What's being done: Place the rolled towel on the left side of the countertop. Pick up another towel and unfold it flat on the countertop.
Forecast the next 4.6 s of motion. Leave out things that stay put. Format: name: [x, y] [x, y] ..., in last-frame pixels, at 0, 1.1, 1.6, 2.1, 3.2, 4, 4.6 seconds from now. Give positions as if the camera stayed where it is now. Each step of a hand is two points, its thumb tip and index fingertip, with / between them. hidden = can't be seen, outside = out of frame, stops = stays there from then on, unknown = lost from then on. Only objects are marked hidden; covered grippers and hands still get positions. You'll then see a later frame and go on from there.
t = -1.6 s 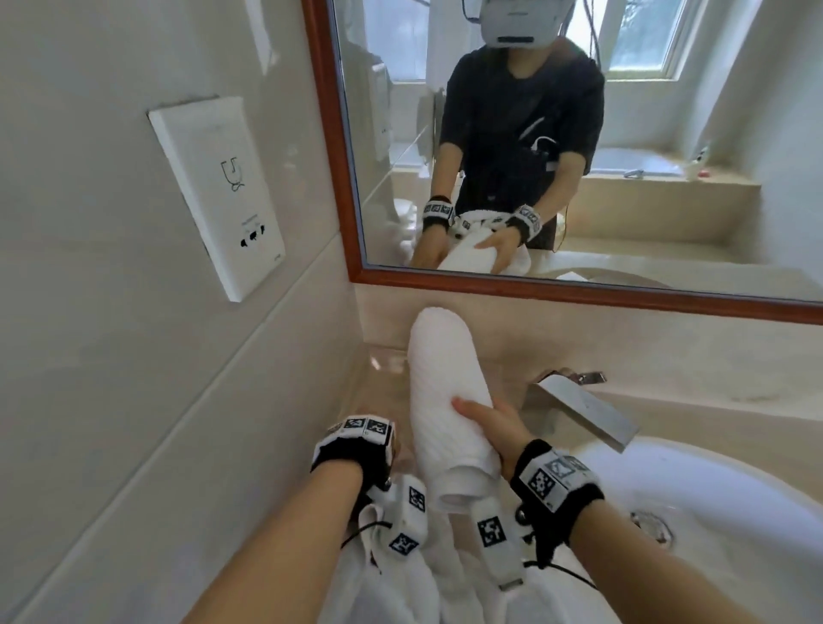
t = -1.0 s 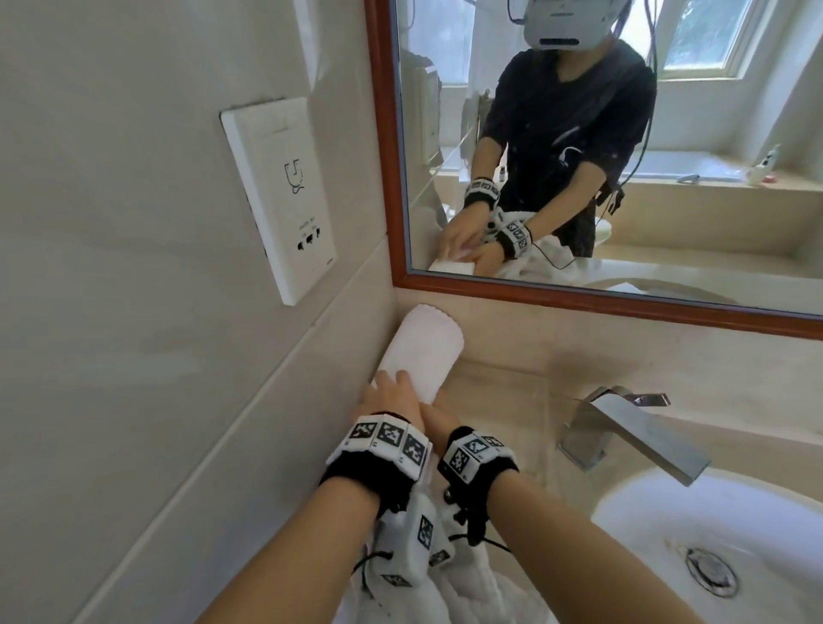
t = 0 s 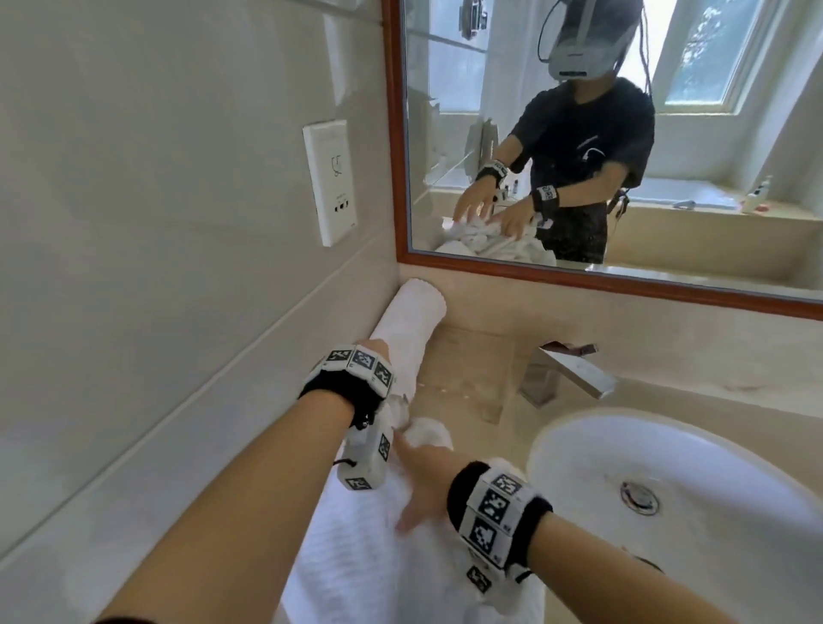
white textured towel: [392, 547] hidden hidden outside outside outside hidden

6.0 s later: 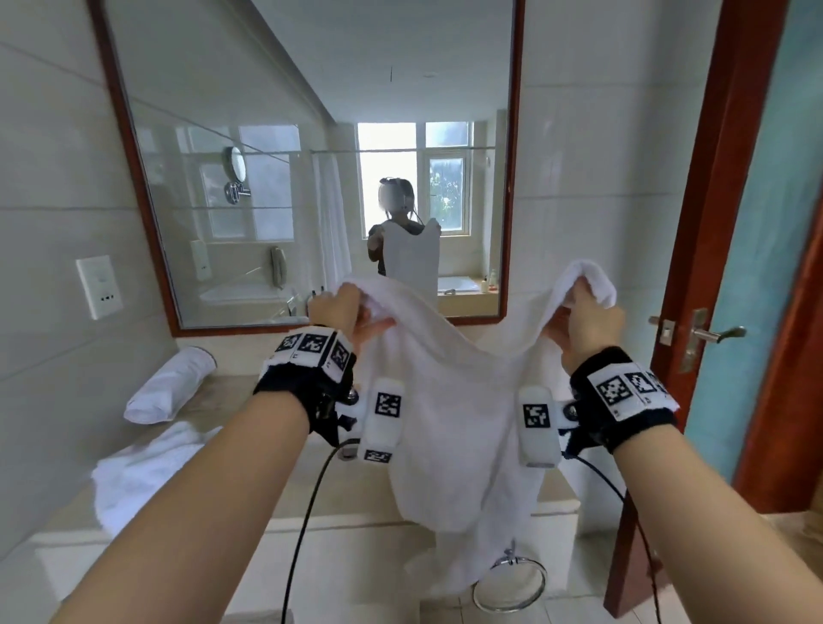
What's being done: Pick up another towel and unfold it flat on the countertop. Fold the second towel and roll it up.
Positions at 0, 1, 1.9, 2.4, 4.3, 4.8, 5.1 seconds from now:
white textured towel: [463, 418] [453, 394] [449, 421] [447, 421] [466, 459] [463, 424] [467, 426]
left hand: [357, 289]/[359, 296] [357, 266]/[347, 266] [428, 405]/[421, 399] [412, 398]/[404, 399] [423, 498]/[423, 482] [367, 505]/[352, 494] unknown
right hand: [570, 279]/[555, 291] [565, 261]/[555, 253] [482, 410]/[484, 403] [486, 405]/[483, 404] [501, 463]/[493, 457] [371, 440]/[363, 443] unknown

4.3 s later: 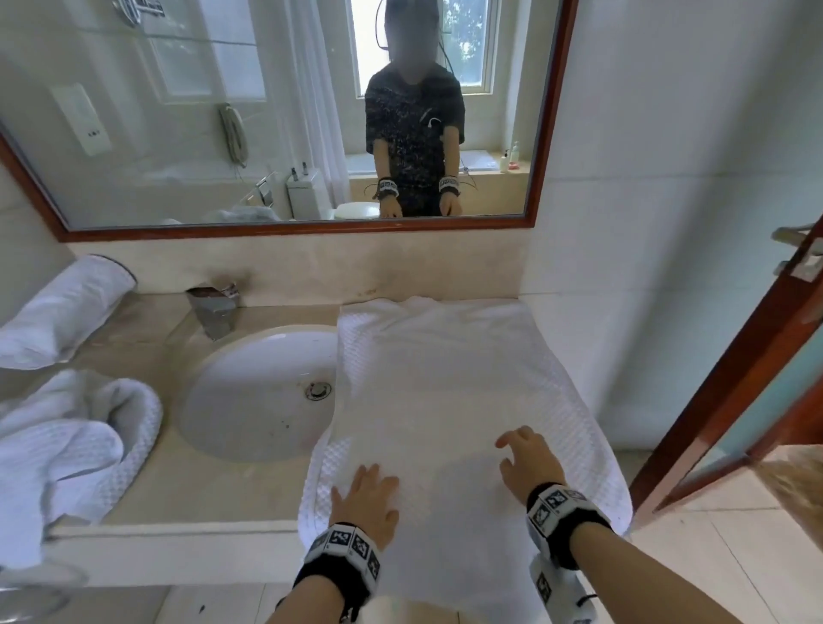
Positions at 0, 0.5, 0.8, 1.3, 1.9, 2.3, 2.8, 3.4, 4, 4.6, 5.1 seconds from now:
white textured towel: [457, 444] [456, 392] [462, 399] [474, 412] [527, 443] [535, 442] [491, 361] [497, 372] [480, 366] [504, 389] [471, 364]
left hand: [390, 502]/[394, 471] [307, 515]/[291, 491] unknown
right hand: [508, 456]/[496, 441] [322, 412]/[314, 410] unknown

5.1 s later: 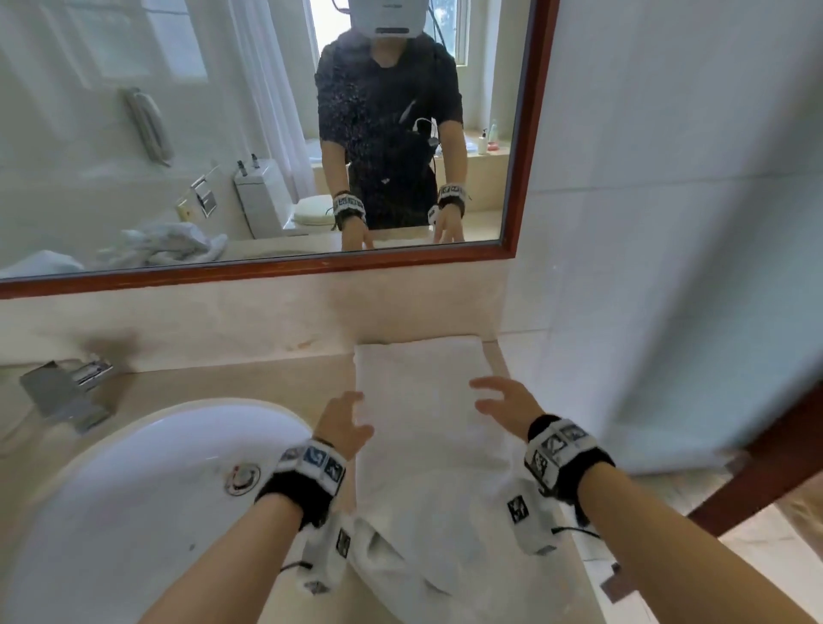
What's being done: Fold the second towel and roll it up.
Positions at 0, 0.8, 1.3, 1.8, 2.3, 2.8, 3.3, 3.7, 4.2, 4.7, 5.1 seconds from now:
white textured towel: [435, 470] [443, 492] [440, 500] [464, 509] [456, 517] [453, 534] [450, 540] [432, 507] [426, 490] [422, 469] [425, 453]
left hand: [370, 424]/[359, 393] [378, 600]/[383, 585] [400, 566]/[378, 576] [434, 569]/[404, 595] outside outside outside [357, 584]/[354, 583] [357, 559]/[361, 570] [390, 540]/[386, 515] [401, 555]/[386, 545]
right hand: [475, 402]/[468, 383] [449, 576]/[455, 562] [502, 537]/[501, 545] [565, 516]/[553, 530] [569, 603]/[570, 561] outside/[570, 607] outside [501, 569]/[491, 545] [440, 615]/[461, 569] [445, 523]/[440, 496] [458, 524]/[439, 501]

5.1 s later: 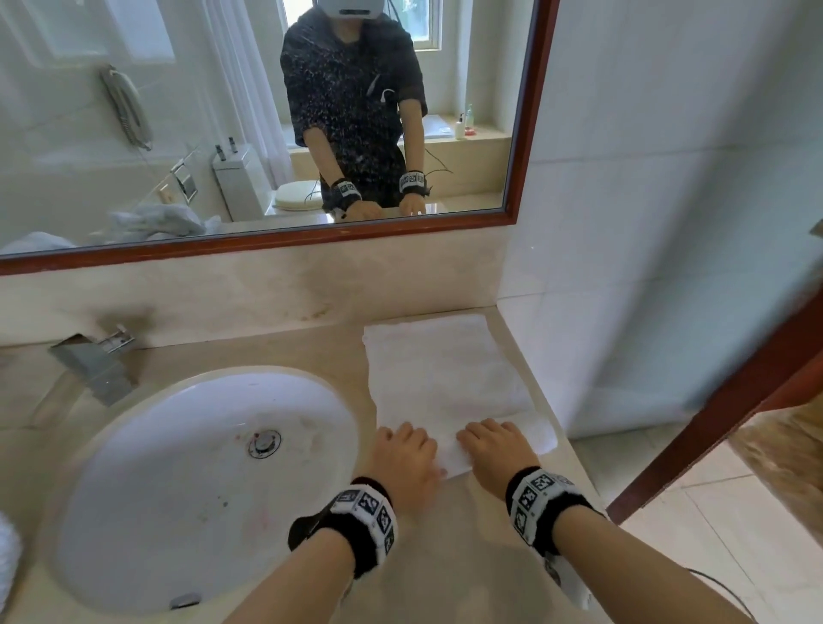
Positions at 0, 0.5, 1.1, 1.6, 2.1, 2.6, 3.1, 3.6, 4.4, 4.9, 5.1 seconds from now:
white textured towel: [447, 396] [441, 383] [438, 366] [447, 349] [463, 388] [525, 604] [507, 579] [451, 414] [448, 425] [453, 411] [456, 407]
left hand: [436, 479]/[420, 474] [402, 416]/[395, 394] [400, 448]/[405, 396] [405, 364]/[413, 342] [410, 427]/[422, 395] outside outside/[466, 611] [426, 436]/[422, 416] [434, 506]/[439, 444] [450, 463]/[452, 422] [440, 458]/[440, 430]
right hand: [481, 453]/[461, 437] [489, 464]/[465, 425] [465, 388]/[455, 370] [476, 382]/[463, 348] [498, 416]/[486, 378] outside outside/[544, 600] [490, 445]/[482, 434] [474, 445]/[469, 437] [471, 438]/[466, 423] [464, 427]/[455, 401]

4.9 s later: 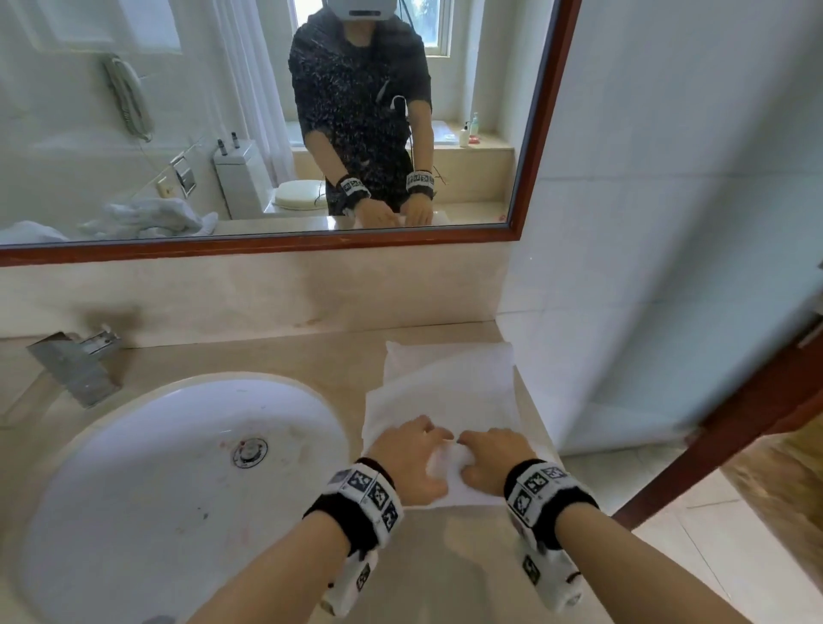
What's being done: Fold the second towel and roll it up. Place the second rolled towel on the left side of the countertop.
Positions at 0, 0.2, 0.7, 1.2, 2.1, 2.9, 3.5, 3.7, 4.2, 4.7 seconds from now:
white textured towel: [447, 431] [450, 427] [449, 408] [441, 413] [430, 397] [451, 385] [329, 379] [149, 426] outside outside
left hand: [443, 487]/[446, 443] [432, 480]/[433, 450] [433, 474]/[434, 422] [448, 446]/[438, 414] [418, 438]/[415, 397] [459, 375]/[437, 385] [347, 398]/[307, 377] [147, 463]/[105, 431] outside outside
right hand: [465, 461]/[460, 444] [458, 448]/[450, 420] [461, 467]/[448, 418] [469, 465]/[455, 415] [436, 425]/[430, 374] [437, 383]/[436, 403] [331, 363]/[339, 382] [162, 405]/[181, 422] outside outside

